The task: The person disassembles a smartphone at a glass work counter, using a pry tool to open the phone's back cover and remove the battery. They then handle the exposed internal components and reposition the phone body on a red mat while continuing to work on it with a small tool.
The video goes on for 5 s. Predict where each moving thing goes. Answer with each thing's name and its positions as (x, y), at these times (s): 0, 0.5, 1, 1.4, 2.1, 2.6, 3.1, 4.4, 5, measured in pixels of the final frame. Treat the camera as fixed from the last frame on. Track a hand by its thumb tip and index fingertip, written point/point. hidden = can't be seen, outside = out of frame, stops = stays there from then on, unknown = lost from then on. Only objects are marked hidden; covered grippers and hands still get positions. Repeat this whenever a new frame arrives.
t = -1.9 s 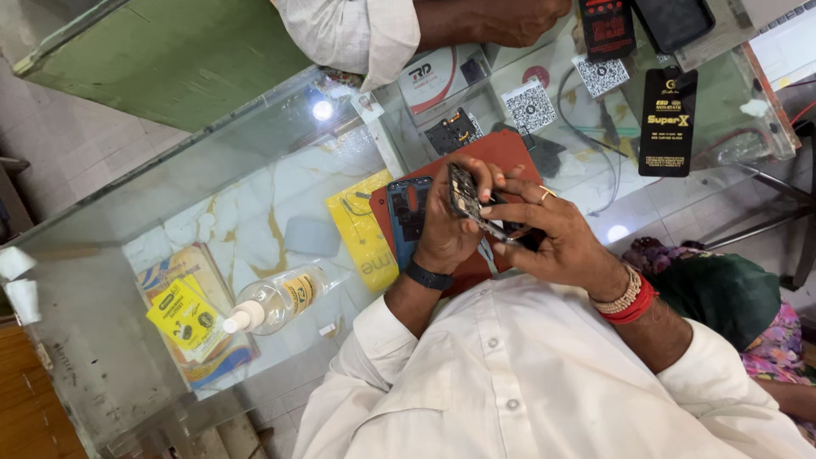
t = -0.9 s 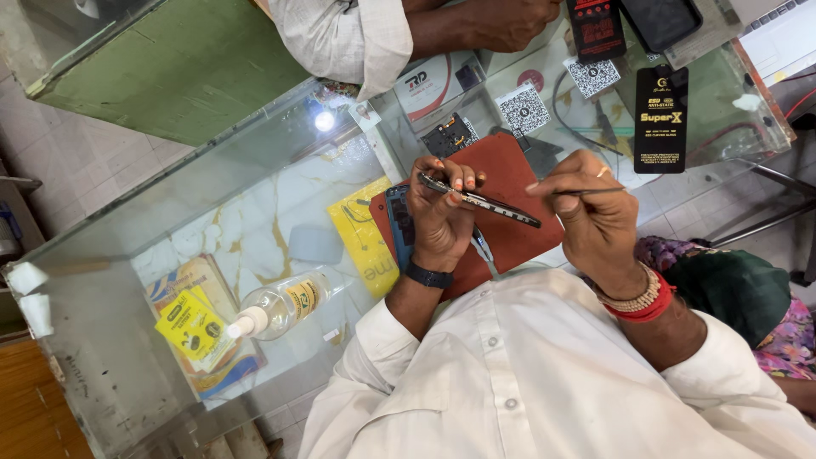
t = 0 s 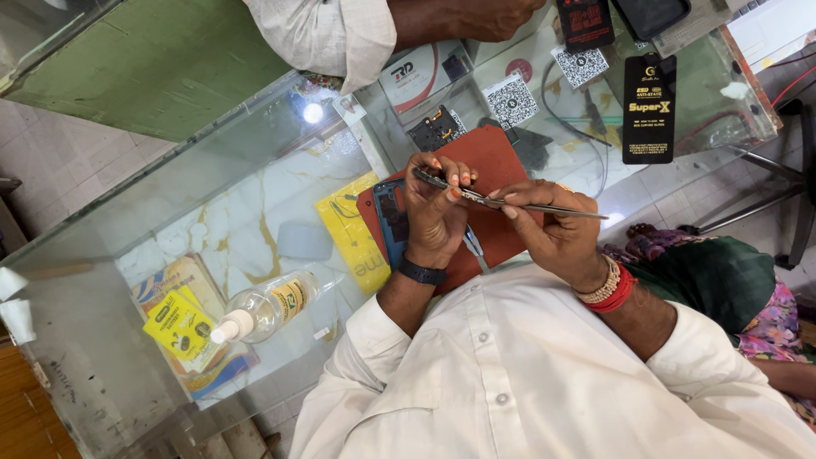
metal tweezers: (548, 209) (547, 213) (542, 217) (538, 221) (538, 198) (544, 196) (540, 199) (577, 187) (580, 179)
left hand: (458, 190)/(436, 166) (456, 191)/(434, 166) (454, 190)/(434, 166) (450, 188)/(431, 164) (452, 174)/(436, 157) (461, 173)/(439, 159) (458, 173)/(437, 158) (449, 180)/(426, 156) (454, 173)/(429, 151)
right hand: (510, 208)/(511, 200) (506, 211)/(509, 205) (503, 209)/(505, 206) (499, 210)/(499, 206) (503, 194)/(502, 188) (506, 191)/(504, 187) (506, 195)/(504, 191) (543, 181)/(547, 176) (546, 172)/(547, 169)

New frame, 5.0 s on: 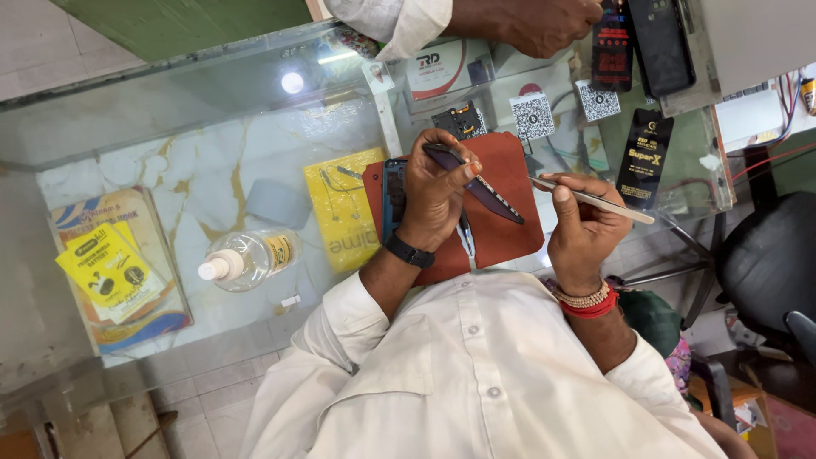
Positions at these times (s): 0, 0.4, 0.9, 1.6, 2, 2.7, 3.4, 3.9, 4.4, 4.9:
black smartphone with exposed internals: (474, 184) (475, 185) (473, 186) (473, 185) (472, 185) (459, 171) (464, 173) (452, 196) (449, 197) (451, 190)
metal tweezers: (592, 200) (591, 200) (578, 205) (578, 204) (580, 203) (528, 225) (524, 235) (508, 282) (484, 297) (476, 285)
left hand: (473, 167)/(452, 141) (476, 169)/(453, 142) (471, 169)/(450, 142) (471, 170)/(450, 141) (471, 169)/(449, 142) (444, 149)/(425, 129) (450, 151)/(432, 130) (418, 197)/(433, 119) (386, 158)/(473, 108) (396, 143)/(476, 119)
right hand: (561, 187)/(563, 184) (559, 187)/(560, 181) (543, 195)/(550, 187) (544, 194)/(549, 186) (547, 193)/(552, 184) (489, 215)/(507, 184) (498, 203)/(503, 194) (501, 234)/(496, 214) (465, 264)/(460, 246) (460, 251)/(457, 230)

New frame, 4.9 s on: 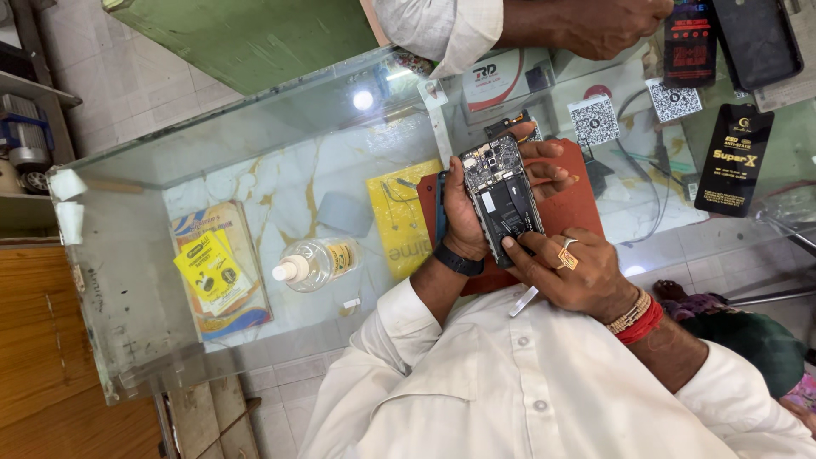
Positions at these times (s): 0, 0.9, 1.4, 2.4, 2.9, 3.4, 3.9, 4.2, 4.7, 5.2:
black smartphone with exposed internals: (502, 200) (507, 195) (509, 197) (517, 204) (523, 210) (530, 209) (537, 211) (534, 211) stops
metal tweezers: (528, 296) (528, 290) (549, 294) (602, 217) (607, 199) (608, 179) (611, 172) (611, 174) (619, 184) (607, 194)
left hand: (447, 156)/(529, 129) (452, 152)/(546, 138) (456, 150)/(553, 137) (471, 152)/(561, 154) (480, 157)/(567, 163) (508, 179)/(563, 168) (536, 197)/(569, 159) (528, 190)/(567, 158) (512, 187)/(567, 170) (508, 181)/(559, 152)
right hand: (512, 261)/(507, 240) (508, 259)/(511, 234) (519, 258)/(534, 243) (558, 196)/(560, 187) (564, 182)/(571, 168) (562, 169)/(571, 168) (577, 170)/(575, 173) (575, 166)/(574, 167) (575, 169)/(576, 167) (583, 169)/(583, 170)

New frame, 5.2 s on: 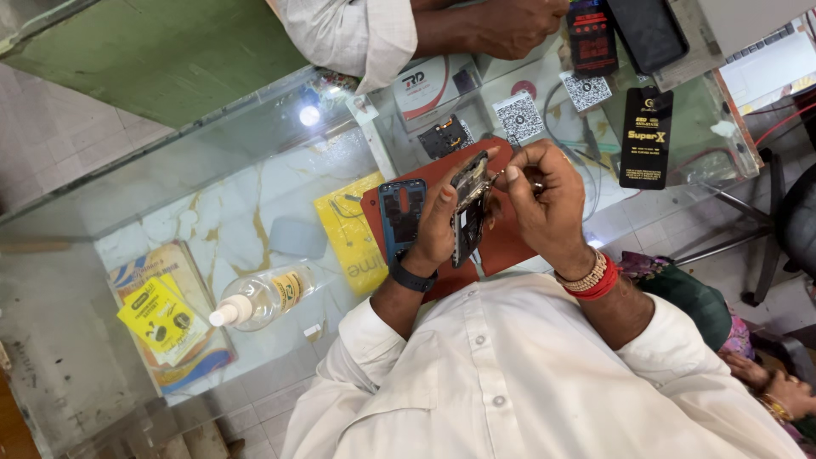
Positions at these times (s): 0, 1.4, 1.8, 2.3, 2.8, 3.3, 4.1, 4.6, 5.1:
black smartphone with exposed internals: (468, 212) (486, 222) (488, 222) (488, 224) (485, 225) (484, 225) (484, 225) (484, 224) (468, 212)
metal tweezers: (537, 186) (564, 265) (564, 266) (560, 270) (559, 271) (559, 271) (558, 274) (558, 273) (550, 219)
left hand: (442, 188)/(489, 152) (456, 254)/(501, 169) (461, 256)/(500, 168) (462, 259)/(498, 168) (458, 259)/(499, 171) (456, 260)/(499, 174) (457, 261)/(501, 171) (460, 261)/(501, 171) (414, 176)/(493, 150)
right hand: (512, 166)/(512, 167) (530, 211)/(532, 214) (529, 212)/(534, 216) (533, 211)/(532, 216) (534, 219)/(529, 221) (534, 218)/(530, 221) (538, 221)/(534, 219) (532, 222)/(538, 215) (503, 206)/(522, 172)

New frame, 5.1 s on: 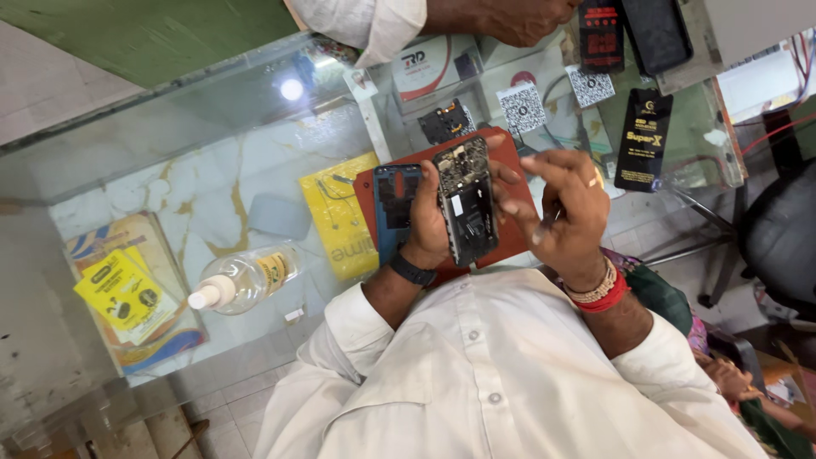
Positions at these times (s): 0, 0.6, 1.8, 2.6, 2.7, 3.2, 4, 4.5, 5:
black smartphone with exposed internals: (467, 201) (478, 209) (497, 216) (497, 216) (497, 216) (485, 197) (494, 167) (484, 174) (489, 176)
metal tweezers: (552, 214) (538, 174) (557, 167) (547, 167) (549, 168) (577, 180) (545, 173) (550, 142) (578, 169)
left hand: (415, 160)/(497, 140) (439, 163)/(490, 169) (478, 165)/(522, 156) (484, 174)/(515, 149) (488, 178)/(513, 150) (476, 166)/(490, 124) (485, 142)/(463, 98) (479, 148)/(456, 113) (468, 155)/(450, 123)
right hand: (504, 198)/(528, 164) (502, 159)/(502, 139) (519, 173)/(530, 162) (508, 172)/(528, 163) (508, 173)/(529, 162) (526, 162)/(549, 151) (517, 165)/(515, 150) (518, 153)/(531, 131) (558, 170)/(547, 165)

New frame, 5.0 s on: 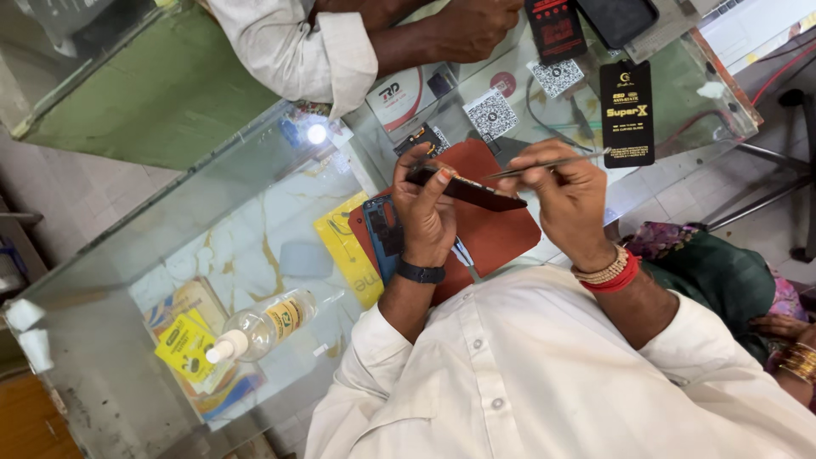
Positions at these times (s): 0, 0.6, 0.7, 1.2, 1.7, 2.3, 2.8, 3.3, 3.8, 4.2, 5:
black smartphone with exposed internals: (467, 189) (466, 190) (466, 190) (466, 190) (464, 189) (468, 173) (467, 173) (468, 174) (468, 173) (467, 173) (438, 167)
metal tweezers: (548, 164) (538, 174) (538, 173) (537, 172) (536, 165) (537, 141) (537, 141) (536, 143) (536, 142) (535, 142) (604, 178)
left hand: (444, 173)/(423, 147) (444, 174)/(425, 149) (444, 174)/(425, 149) (444, 175)/(424, 150) (444, 168)/(425, 147) (451, 141)/(433, 130) (451, 143)/(434, 131) (451, 144)/(434, 132) (451, 143)/(434, 133) (451, 144)/(434, 133) (416, 139)/(398, 123)
right hand: (528, 170)/(518, 167) (512, 180)/(517, 171) (512, 179)/(520, 170) (510, 179)/(518, 171) (511, 171)/(520, 163) (514, 146)/(523, 140) (513, 146)/(521, 137) (512, 147)/(522, 138) (512, 147)/(521, 138) (512, 146)/(522, 137) (574, 177)/(584, 170)

